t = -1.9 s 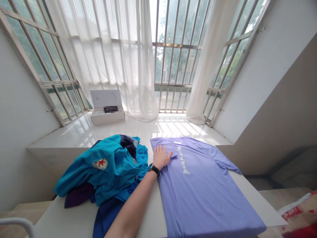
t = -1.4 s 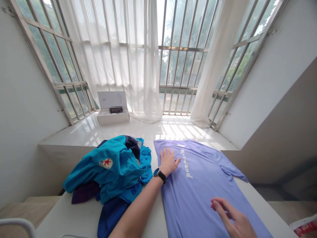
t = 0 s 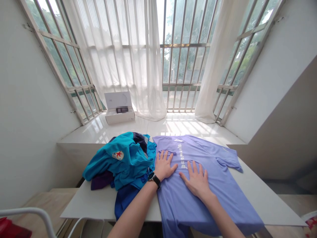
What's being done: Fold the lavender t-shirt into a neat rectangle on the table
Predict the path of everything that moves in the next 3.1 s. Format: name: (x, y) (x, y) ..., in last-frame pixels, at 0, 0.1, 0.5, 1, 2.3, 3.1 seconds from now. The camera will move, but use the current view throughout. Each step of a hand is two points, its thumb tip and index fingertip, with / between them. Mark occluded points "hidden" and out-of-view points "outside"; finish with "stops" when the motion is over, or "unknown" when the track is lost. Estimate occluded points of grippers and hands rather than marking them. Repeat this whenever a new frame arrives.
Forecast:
right hand: (181, 173)/(189, 162) (181, 173)/(189, 162) (182, 169)/(190, 161) (187, 149)/(193, 144) (196, 151)/(195, 147) outside

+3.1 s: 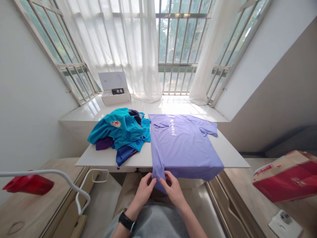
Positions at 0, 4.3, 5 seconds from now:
lavender t-shirt: (181, 144) (185, 136) (181, 139)
left hand: (157, 178)/(158, 179) (182, 139)/(183, 141) (175, 132)/(172, 125)
right hand: (160, 179)/(160, 176) (234, 171)/(238, 174) (217, 165)/(219, 166)

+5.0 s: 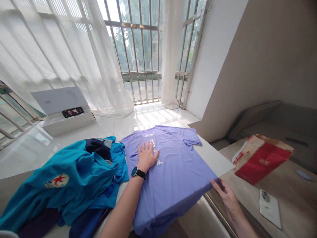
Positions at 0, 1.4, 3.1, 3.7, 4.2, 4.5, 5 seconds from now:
lavender t-shirt: (167, 169) (167, 165) (171, 161) (171, 160) (169, 165) (166, 168) (160, 172)
right hand: (211, 181)/(211, 178) (194, 138)/(193, 136) (214, 187)/(214, 184) (211, 187)/(212, 189) (209, 200)/(208, 191) (206, 201)/(208, 202) (207, 223)/(198, 220)

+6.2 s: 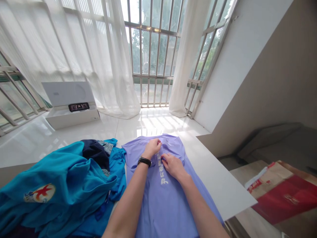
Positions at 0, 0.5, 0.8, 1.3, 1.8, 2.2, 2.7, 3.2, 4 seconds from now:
left hand: (160, 144)/(162, 143) (164, 146)/(169, 139) (166, 148)/(168, 139) (171, 149)/(171, 140) (160, 146)/(163, 146) (162, 143)/(160, 137) (164, 144)/(165, 143) (159, 144)/(162, 142) (160, 144)/(164, 143)
right hand: (164, 161)/(162, 160) (164, 160)/(165, 165) (176, 149)/(176, 155) (197, 144)/(195, 146) (174, 153)/(173, 153) (168, 159)/(167, 157) (162, 162)/(165, 167) (160, 164)/(160, 168) (177, 140)/(175, 140)

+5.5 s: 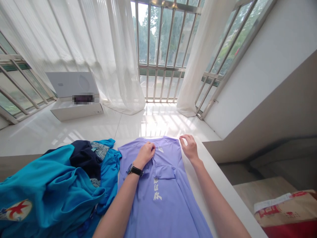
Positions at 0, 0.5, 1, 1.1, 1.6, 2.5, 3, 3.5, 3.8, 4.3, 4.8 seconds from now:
lavender t-shirt: (158, 196) (156, 196) (156, 210) (156, 210) (160, 202) (160, 204) (161, 202) (160, 203) (159, 204) (159, 203) (162, 202)
left hand: (153, 149)/(156, 150) (146, 157)/(144, 149) (145, 171)/(143, 159) (143, 165)/(142, 155) (150, 155)/(148, 145) (129, 148)/(132, 146) (131, 148)/(129, 150) (132, 149)/(133, 148) (137, 146)/(139, 143) (166, 151)/(163, 152) (161, 151)/(161, 153)
right hand: (179, 139)/(178, 138) (158, 159)/(165, 148) (161, 167)/(167, 156) (163, 159)/(167, 152) (166, 151)/(169, 142) (170, 146)/(169, 144) (152, 149)/(152, 150) (157, 148)/(156, 149) (163, 153)/(159, 151) (166, 150)/(163, 150) (177, 148)/(173, 146)

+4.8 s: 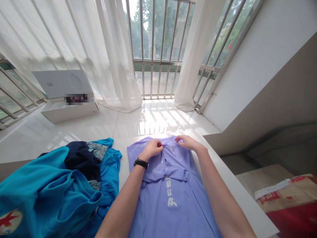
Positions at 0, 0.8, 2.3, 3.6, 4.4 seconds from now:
lavender t-shirt: (166, 198) (166, 198) (169, 198) (169, 196) (170, 218)
left hand: (162, 148)/(162, 149) (162, 148)/(162, 149) (187, 163)/(183, 151) (181, 157)/(178, 146) outside
right hand: (178, 144)/(174, 142) (185, 140)/(182, 141) (198, 181)/(192, 170) outside outside

